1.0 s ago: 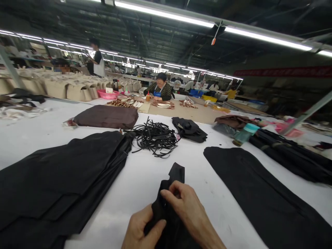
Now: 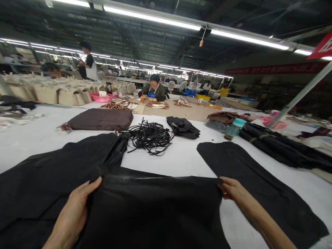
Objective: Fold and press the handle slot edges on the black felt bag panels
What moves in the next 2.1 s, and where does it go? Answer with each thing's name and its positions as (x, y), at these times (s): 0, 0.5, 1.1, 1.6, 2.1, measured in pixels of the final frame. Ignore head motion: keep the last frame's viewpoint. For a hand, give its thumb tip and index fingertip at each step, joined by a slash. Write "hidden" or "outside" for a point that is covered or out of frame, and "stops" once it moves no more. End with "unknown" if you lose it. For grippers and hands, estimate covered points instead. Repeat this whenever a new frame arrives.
black felt bag panel with handle slot: (156, 214) (163, 213) (158, 227) (154, 241) (156, 227)
right hand: (216, 185)/(220, 190) (211, 187)/(214, 193) outside/(176, 227) outside/(182, 248) (206, 247)/(199, 231)

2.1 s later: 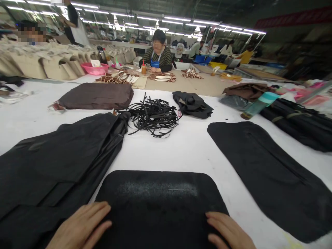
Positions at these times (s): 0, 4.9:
black felt bag panel with handle slot: (160, 214) (120, 205)
left hand: (107, 225)/(113, 205) (117, 191)/(124, 178)

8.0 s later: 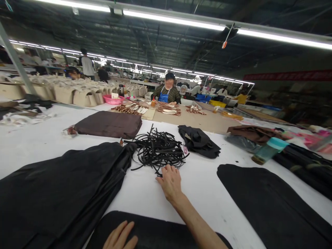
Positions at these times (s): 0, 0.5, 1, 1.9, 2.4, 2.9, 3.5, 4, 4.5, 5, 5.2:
thin black strip: (165, 168) (181, 213) (179, 247) outside outside outside outside outside outside stops
right hand: (160, 177)/(162, 175) (189, 225)/(183, 228) outside/(199, 241) outside outside outside outside outside outside outside outside

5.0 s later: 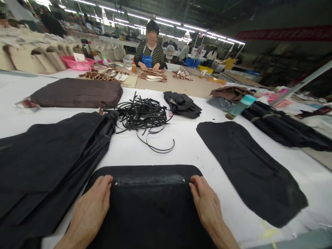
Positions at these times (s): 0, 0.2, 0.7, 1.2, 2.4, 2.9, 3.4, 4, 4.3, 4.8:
thin black strip: (150, 185) (151, 185) (153, 184) (153, 184) (154, 186) (155, 177) stops
left hand: (107, 185)/(112, 183) (124, 203)/(142, 188) (137, 202)/(151, 186) (137, 202)/(150, 185) (117, 183)/(117, 189) (114, 176)/(112, 182) (112, 178)/(112, 184) (112, 179)/(111, 184) (112, 180)/(117, 179) (111, 194)/(134, 178)
right hand: (193, 184)/(191, 183) (186, 198)/(171, 184) (196, 202)/(181, 185) (197, 201)/(177, 186) (186, 183)/(189, 193) (185, 175)/(187, 183) stops

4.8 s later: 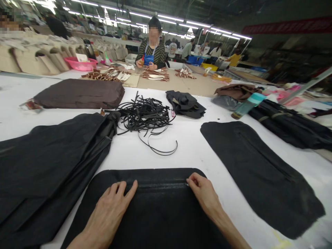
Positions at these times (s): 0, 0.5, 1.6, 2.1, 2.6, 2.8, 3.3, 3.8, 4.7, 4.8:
black felt bag panel with handle slot: (150, 212) (150, 212) (150, 212) (150, 212) (150, 212) (150, 212) (147, 213) (145, 213) (143, 222) (139, 223)
left hand: (111, 200)/(135, 182) (114, 200)/(135, 182) (118, 198)/(136, 181) (130, 198)/(145, 184) (131, 194)/(147, 181) (113, 198)/(130, 183) (87, 195)/(100, 185) (141, 228)/(155, 210) (135, 207)/(143, 186) (135, 211)/(148, 192)
right hand: (188, 179)/(191, 187) (189, 178)/(191, 185) (162, 192)/(152, 180) (159, 193)/(149, 179) (174, 192)/(166, 180) (192, 193)/(183, 181) (195, 182)/(188, 178) (161, 174)/(162, 176) (179, 163)/(175, 166) (176, 166)/(173, 170)

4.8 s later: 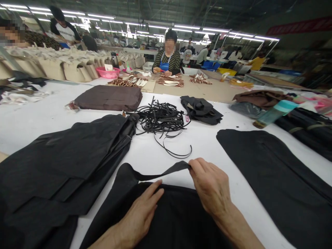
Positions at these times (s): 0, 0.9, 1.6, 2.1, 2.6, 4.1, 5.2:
black felt bag panel with handle slot: (158, 214) (166, 214) (165, 212) (163, 213) (160, 212) (162, 215) (162, 215)
left hand: (152, 205)/(165, 189) (173, 197)/(175, 201) (149, 179)/(155, 183) (144, 181)/(154, 181) (151, 189)/(154, 193) (132, 201)/(145, 195) (113, 196)/(134, 187)
right hand: (193, 167)/(190, 171) (189, 164)/(188, 161) (184, 192)/(179, 197) (169, 192)/(165, 195) (169, 191)/(166, 191) (189, 203)/(182, 198) (214, 206)/(200, 194)

